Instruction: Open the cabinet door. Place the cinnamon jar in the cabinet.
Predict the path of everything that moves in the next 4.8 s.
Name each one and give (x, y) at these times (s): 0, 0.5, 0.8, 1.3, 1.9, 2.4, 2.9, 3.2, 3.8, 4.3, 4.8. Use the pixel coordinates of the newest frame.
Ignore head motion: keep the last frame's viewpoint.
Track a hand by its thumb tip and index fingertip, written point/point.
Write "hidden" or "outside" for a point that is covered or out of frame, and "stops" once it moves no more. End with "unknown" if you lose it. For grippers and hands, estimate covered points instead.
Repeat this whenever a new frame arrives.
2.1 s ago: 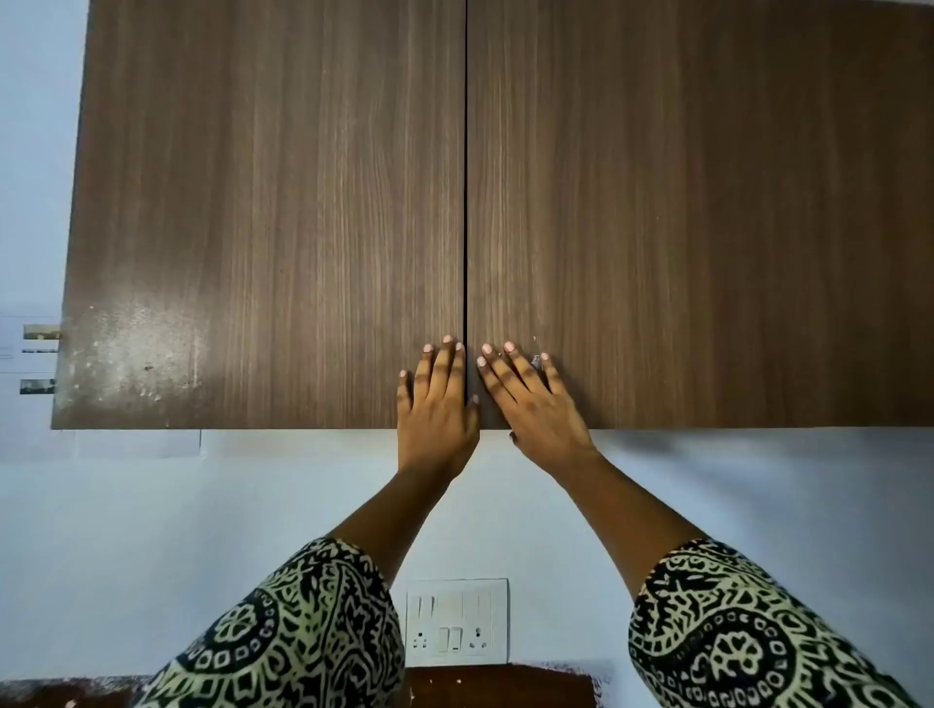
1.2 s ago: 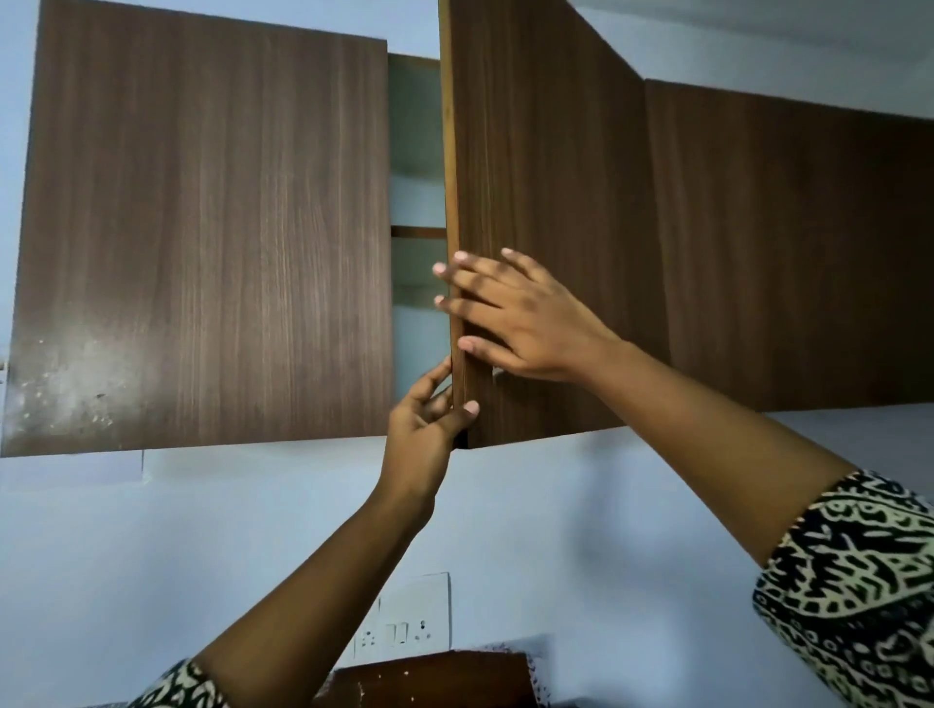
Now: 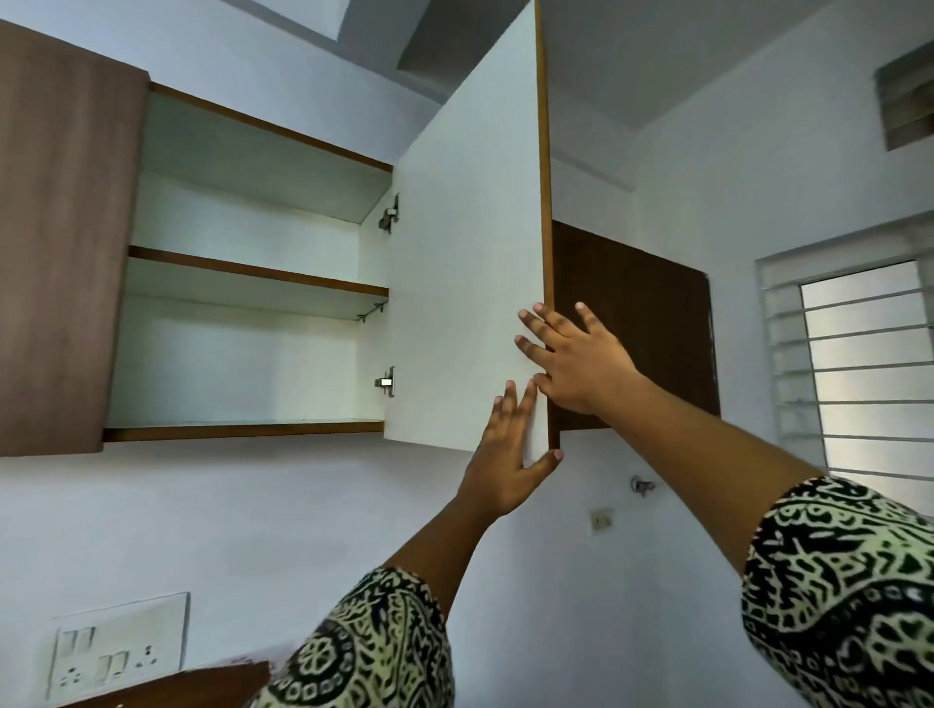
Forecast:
right-hinged wooden cabinet door: (471, 263) (482, 266) (482, 295) stops
left-hinged wooden cabinet door: (61, 248) (61, 248) (61, 248) (61, 248) outside outside outside outside outside outside outside
left hand: (563, 442)/(530, 378) (555, 459)/(539, 389) (376, 436)/(392, 421) (135, 361)/(161, 362) (114, 360)/(103, 360) outside outside unknown
right hand: (526, 371)/(512, 326) (535, 372)/(521, 331) (406, 374)/(409, 369) (163, 412)/(156, 405) (82, 388)/(77, 386) outside outside unknown

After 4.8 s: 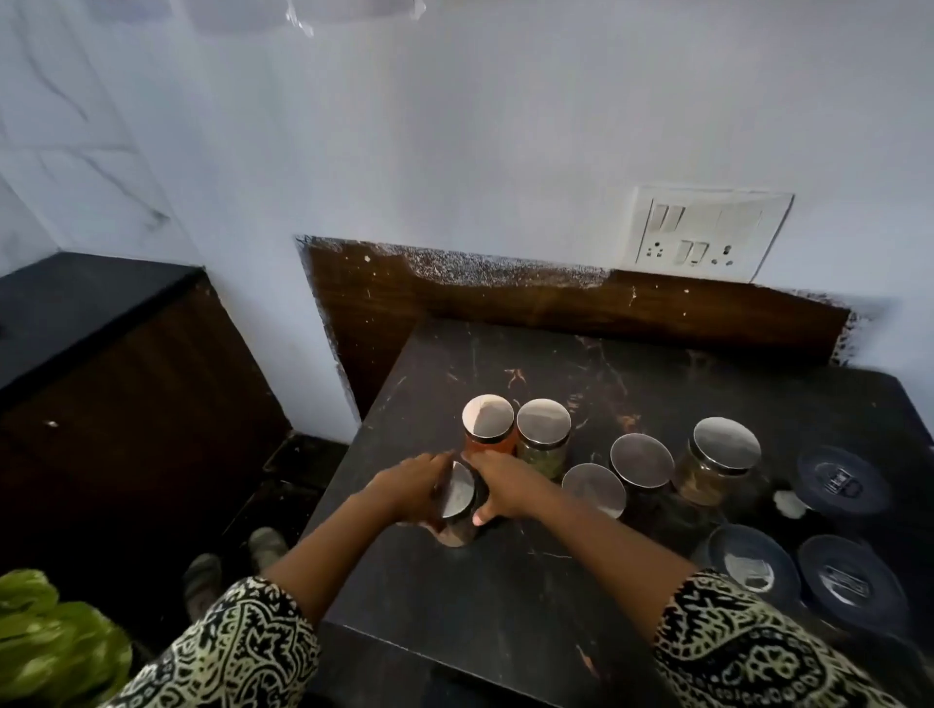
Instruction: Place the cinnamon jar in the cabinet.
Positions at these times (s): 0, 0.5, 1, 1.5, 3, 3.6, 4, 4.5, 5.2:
cinnamon jar with steel lid: (454, 505) (473, 404) (625, 24) outside outside outside outside outside outside
left hand: (448, 529)/(456, 451) (478, 418)/(486, 348) (651, 12)/outside outside outside outside outside outside (481, 154)/(485, 122)
right hand: (473, 522)/(463, 468) (494, 418)/(489, 367) (654, 92)/(653, 13) outside outside outside outside outside (481, 173)/(481, 145)

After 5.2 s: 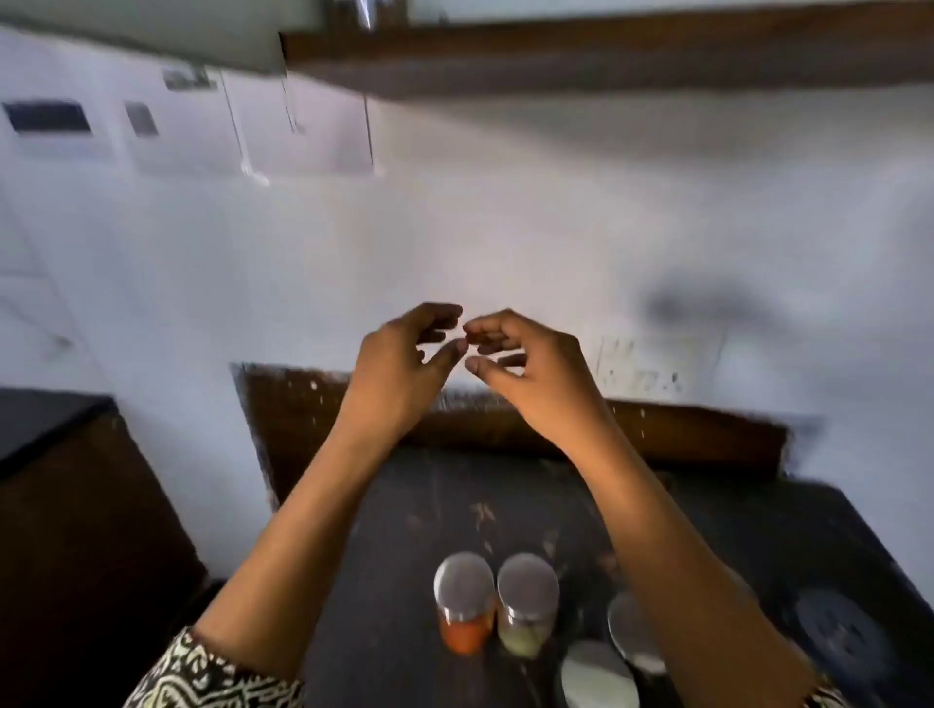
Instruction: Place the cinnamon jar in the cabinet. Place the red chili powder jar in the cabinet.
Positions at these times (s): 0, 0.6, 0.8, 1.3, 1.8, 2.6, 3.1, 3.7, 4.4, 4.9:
red chili powder jar with steel lid: (466, 603) (466, 610) (465, 599) (617, 428) (865, 388) outside outside outside outside outside
left hand: (462, 339)/(462, 306) (476, 640)/(459, 558) (472, 624)/(461, 543) (602, 402)/(584, 366) (879, 408)/(743, 337) outside/(884, 354) outside/(913, 359) outside outside outside
right hand: (464, 360)/(461, 330) (481, 623)/(476, 550) (489, 595)/(475, 533) (635, 454)/(635, 373) (759, 451)/(831, 336) outside outside outside outside (464, 3)/outside

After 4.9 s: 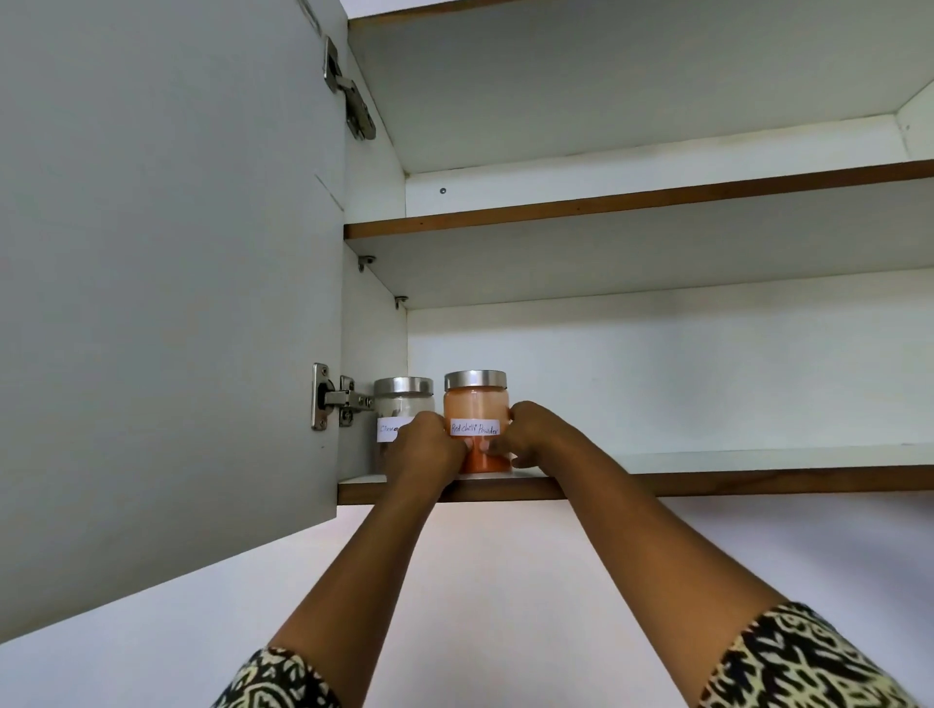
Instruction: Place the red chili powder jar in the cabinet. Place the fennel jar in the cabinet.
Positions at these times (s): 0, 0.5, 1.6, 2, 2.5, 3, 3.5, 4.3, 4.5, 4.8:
fennel jar with steel lid: hidden hidden outside outside outside outside outside outside outside (717, 390)
left hand: (469, 440)/(455, 436) (458, 453)/(461, 419) outside outside outside outside outside outside outside/(864, 559) (741, 436)/(671, 365)
right hand: (476, 449)/(494, 429) (472, 457)/(490, 417) outside outside outside outside outside outside outside (746, 444)/(735, 384)

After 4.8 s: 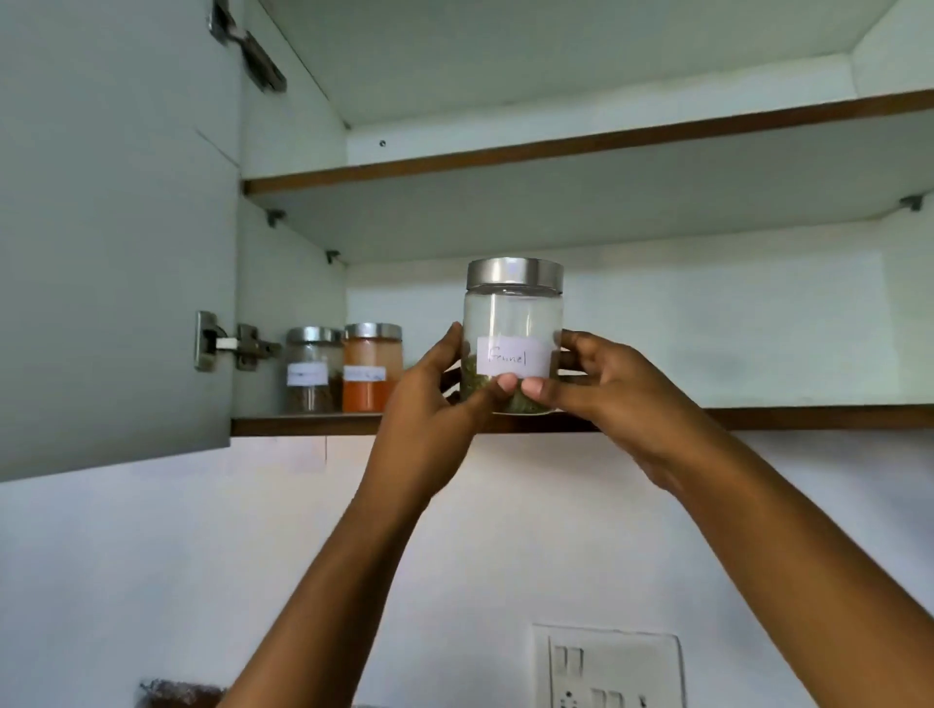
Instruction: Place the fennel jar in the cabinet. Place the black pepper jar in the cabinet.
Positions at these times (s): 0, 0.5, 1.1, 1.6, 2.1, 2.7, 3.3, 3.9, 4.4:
fennel jar with steel lid: (512, 336) (437, 365) stops
left hand: (514, 376)/(481, 314) (436, 388)/(421, 369) (422, 390)/(404, 383) (407, 504)/(417, 477) outside outside outside outside outside
right hand: (515, 382)/(527, 330) (435, 398)/(450, 375) (432, 398)/(464, 385) (437, 494)/(452, 454) outside outside outside outside outside/(759, 687)

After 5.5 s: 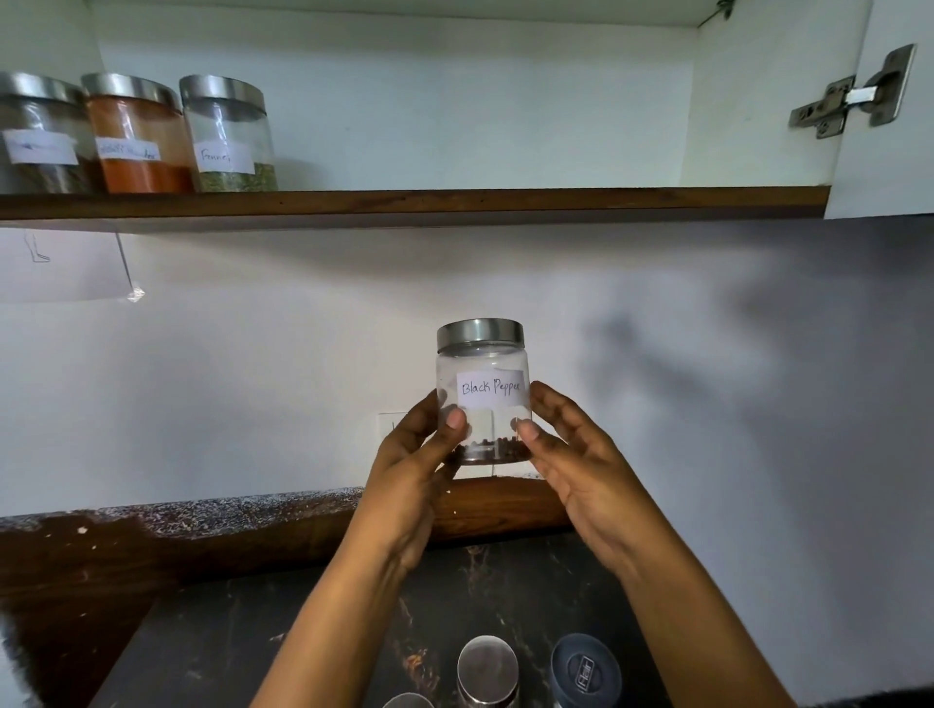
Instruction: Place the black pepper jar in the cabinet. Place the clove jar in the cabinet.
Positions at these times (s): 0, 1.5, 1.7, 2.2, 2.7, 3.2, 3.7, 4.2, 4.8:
black pepper jar with steel lid: (483, 391) (346, 147) (341, 151) (335, 159) stops
clove jar with steel lid: (409, 702) (409, 702) (409, 702) (409, 702) (409, 702) outside (427, 579) (453, 494) (456, 480)
left hand: (466, 423)/(468, 395) (329, 151)/(317, 157) (328, 157)/(307, 167) (332, 162)/(317, 121) (416, 614)/(412, 563) outside/(398, 686) (427, 588)/(408, 533) (479, 483)/(444, 463) (465, 476)/(463, 481)
right hand: (516, 432)/(523, 377) (326, 175)/(353, 166) (323, 176)/(351, 166) (334, 166)/(358, 141) (422, 608)/(416, 563) outside/(420, 677) (445, 589)/(442, 526) (435, 540)/(481, 438) (447, 500)/(480, 431)

